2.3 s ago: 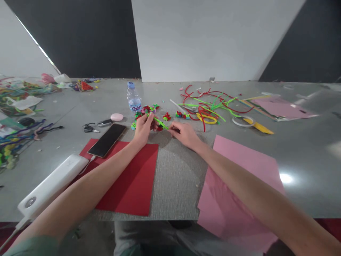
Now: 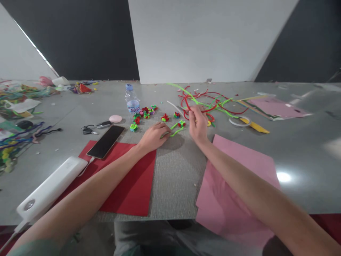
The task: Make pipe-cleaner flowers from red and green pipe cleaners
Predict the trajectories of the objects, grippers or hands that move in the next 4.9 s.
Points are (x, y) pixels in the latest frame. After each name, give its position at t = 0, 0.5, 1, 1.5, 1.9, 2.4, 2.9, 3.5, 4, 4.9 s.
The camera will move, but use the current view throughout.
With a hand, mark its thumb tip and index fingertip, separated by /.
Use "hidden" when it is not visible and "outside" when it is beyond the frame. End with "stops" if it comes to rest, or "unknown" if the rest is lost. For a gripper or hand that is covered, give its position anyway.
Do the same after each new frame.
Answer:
long lime-green pipe cleaner: (188, 94) (144, 124) (144, 123) (131, 123) stops
red pipe cleaner: (186, 102) (166, 136) (169, 127) (179, 101) (165, 135) (158, 130) (158, 129) (160, 128) (161, 127) (162, 126)
left hand: (169, 134)/(171, 134) (158, 117)/(159, 118) (149, 110)/(151, 114) (155, 116)/(157, 121) (159, 116)/(164, 120) (160, 121)/(168, 128) (160, 120)/(168, 124) (162, 122)/(168, 128) (169, 128)/(173, 131) (155, 112)/(157, 121)
right hand: (190, 112)/(183, 113) (170, 137)/(169, 141) (175, 124)/(181, 130) (189, 111)/(189, 120) (168, 135)/(170, 138) (166, 139)/(167, 140) (166, 135)/(168, 136) (163, 140)/(167, 141) (162, 145)/(165, 146) (163, 133)/(167, 135)

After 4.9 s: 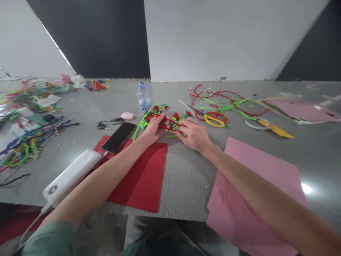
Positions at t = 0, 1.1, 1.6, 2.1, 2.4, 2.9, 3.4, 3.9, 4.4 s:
left hand: (166, 110)/(167, 119) (168, 112)/(169, 119) (165, 113)/(166, 116) (163, 119)/(163, 117) (160, 119)/(161, 116) (161, 118)/(161, 116) (164, 120)/(165, 118) (163, 121)/(164, 117) (166, 121)/(167, 118)
right hand: (173, 132)/(176, 134) (177, 128)/(181, 135) (178, 127)/(185, 137) (178, 126)/(186, 136) (178, 128)/(182, 132) (180, 126)/(181, 119) (180, 124)/(181, 120) (186, 122)/(183, 120) (172, 133)/(175, 123)

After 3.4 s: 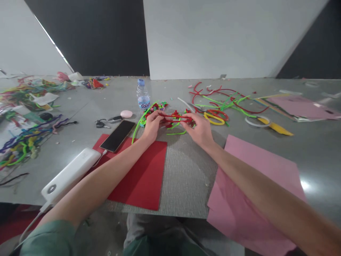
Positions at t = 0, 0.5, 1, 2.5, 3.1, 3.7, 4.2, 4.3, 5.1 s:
red pipe cleaner: (175, 118) (175, 122) (175, 124) (171, 119) (174, 124) (171, 127) (181, 122) (181, 121) (182, 116)
left hand: (164, 118)/(165, 116) (163, 119)/(164, 115) (166, 119)/(167, 116) (163, 118)/(163, 117) (171, 111)/(170, 119) (167, 113)/(167, 118) (178, 128)/(183, 122) (178, 128)/(182, 126) (172, 123)/(173, 126)
right hand: (180, 122)/(181, 118) (187, 120)/(183, 118) (173, 131)/(175, 121) (182, 121)/(180, 122) (182, 121)/(184, 129) (179, 122)/(185, 131) (182, 119)/(187, 129) (182, 120)/(187, 129) (214, 118)/(213, 113)

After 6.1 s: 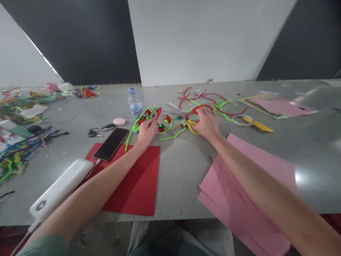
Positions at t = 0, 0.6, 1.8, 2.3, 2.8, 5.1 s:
scissors with red and yellow handles: (188, 118) (188, 115) (223, 104) (215, 107) (187, 118) hidden
red pipe cleaner: (158, 115) (157, 113) (158, 114) hidden hidden (181, 139)
right hand: (188, 121)/(193, 113) (190, 121)/(194, 112) (213, 106)/(211, 111) (207, 109)/(213, 111) (188, 122)/(192, 113) unknown

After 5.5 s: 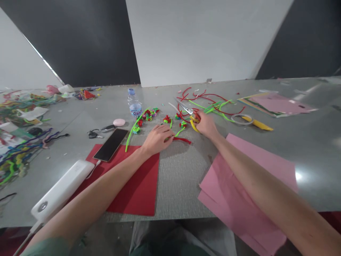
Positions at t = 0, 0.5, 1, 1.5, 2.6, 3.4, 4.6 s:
scissors with red and yellow handles: (192, 117) (198, 110) (203, 111) (185, 119) (171, 139) stops
darker green pipe cleaner: hidden hidden hidden (162, 98) (160, 112) (155, 116) (169, 120)
left hand: (172, 136)/(174, 138) (171, 136)/(173, 138) (171, 136)/(173, 138) (165, 125)/(165, 123) (168, 139)/(164, 145) (171, 138)/(167, 140) (172, 143)/(163, 147)
right hand: (193, 123)/(192, 116) (199, 119)/(202, 116) (203, 119)/(204, 115) (184, 122)/(186, 118) (178, 130)/(176, 134) (179, 128)/(177, 130) (179, 128)/(176, 131)

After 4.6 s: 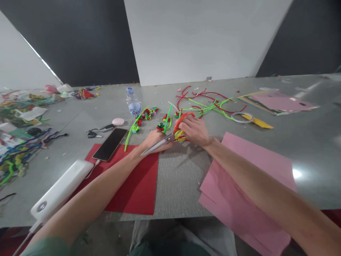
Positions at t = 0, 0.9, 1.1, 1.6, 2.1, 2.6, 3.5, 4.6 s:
scissors with red and yellow handles: (171, 137) (171, 135) (169, 140) (172, 134) (173, 133) (173, 134) (173, 131) (195, 114)
darker green pipe cleaner: (168, 119) (170, 119) (174, 119) (173, 123) (172, 127) (170, 126) (167, 122) (171, 120)
left hand: (171, 141)/(162, 146) (171, 142)/(163, 147) (171, 144)/(161, 148) (173, 135)/(169, 136) (171, 131)/(168, 136) (170, 128)/(170, 131) (158, 118)/(158, 121) (157, 117)/(155, 121)
right hand: (179, 127)/(176, 130) (178, 128)/(175, 130) (174, 131)/(171, 133) (180, 126)/(177, 129) (181, 125)/(178, 128) (180, 126)/(179, 128) (180, 125)/(178, 127) (186, 114)/(189, 117)

